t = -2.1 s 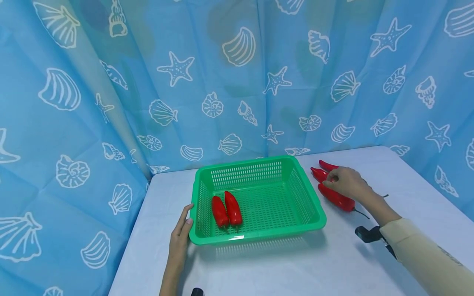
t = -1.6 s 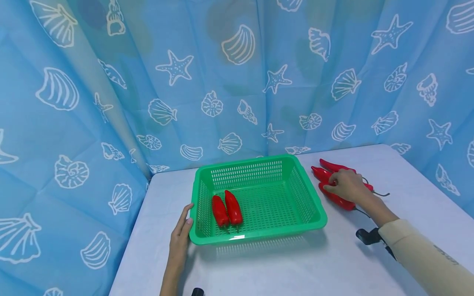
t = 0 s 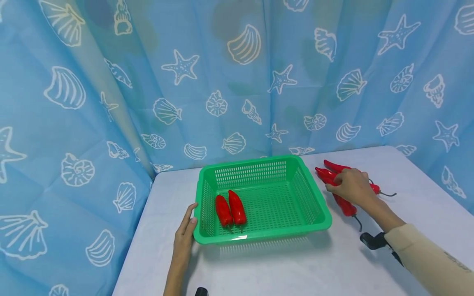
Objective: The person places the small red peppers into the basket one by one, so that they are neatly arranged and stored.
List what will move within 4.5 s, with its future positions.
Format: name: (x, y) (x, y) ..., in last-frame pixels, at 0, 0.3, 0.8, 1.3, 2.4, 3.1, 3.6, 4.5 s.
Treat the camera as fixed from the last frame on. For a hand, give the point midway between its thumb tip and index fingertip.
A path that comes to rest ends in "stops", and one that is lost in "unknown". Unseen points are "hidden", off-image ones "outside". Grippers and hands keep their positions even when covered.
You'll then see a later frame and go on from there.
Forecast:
red pepper: (343, 201) (342, 199) (342, 198) (341, 196) (340, 195) (333, 193) (329, 190) (318, 184)
right hand: (331, 185) (332, 183) (334, 182) (333, 181) (334, 180) (326, 178) (321, 176) (310, 170)

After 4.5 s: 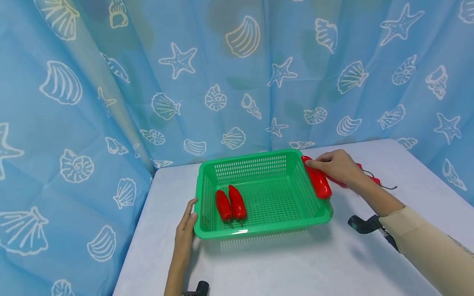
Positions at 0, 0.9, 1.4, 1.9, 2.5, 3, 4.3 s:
red pepper: (318, 178) (301, 178) (291, 177) (281, 177) (270, 182) (261, 187) (251, 200)
right hand: (311, 164) (293, 164) (284, 164) (274, 166) (266, 173) (260, 177) (252, 186)

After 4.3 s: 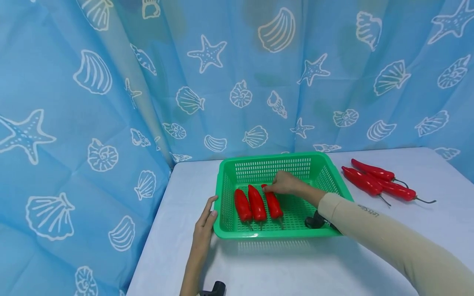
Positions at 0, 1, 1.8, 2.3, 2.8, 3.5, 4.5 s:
right hand: (273, 188) (285, 182) (317, 164) (342, 163) (352, 164) (353, 170) (353, 175)

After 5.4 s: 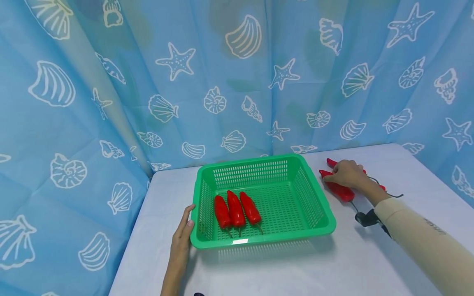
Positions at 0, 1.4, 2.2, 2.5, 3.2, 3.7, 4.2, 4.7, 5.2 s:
red pepper: (338, 188) (344, 181) (337, 181) (330, 181) (312, 181) (300, 185) (291, 183) (280, 184) (273, 185)
right hand: (330, 179) (337, 170) (330, 169) (323, 167) (304, 168) (293, 172) (285, 171) (274, 174) (272, 175)

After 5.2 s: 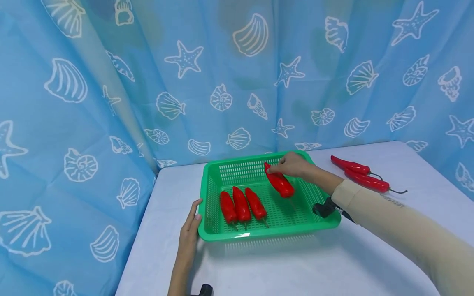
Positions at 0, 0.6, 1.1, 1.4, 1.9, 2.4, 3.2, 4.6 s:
red pepper: (279, 181) (276, 189) (274, 192) (274, 194) (269, 198) stops
right hand: (278, 171) (275, 178) (273, 181) (271, 183) (268, 186) (268, 188) (275, 166) (338, 153)

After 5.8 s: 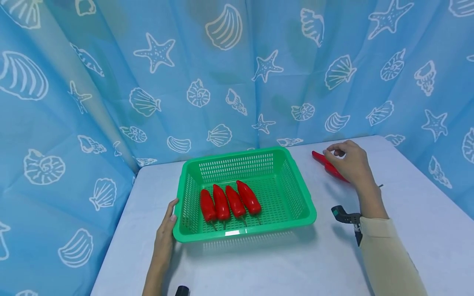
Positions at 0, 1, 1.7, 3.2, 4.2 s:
red pepper: (336, 173) (336, 173) (348, 173) (334, 173) (325, 172)
right hand: (327, 152) (333, 164) (331, 170) (334, 159) (328, 155)

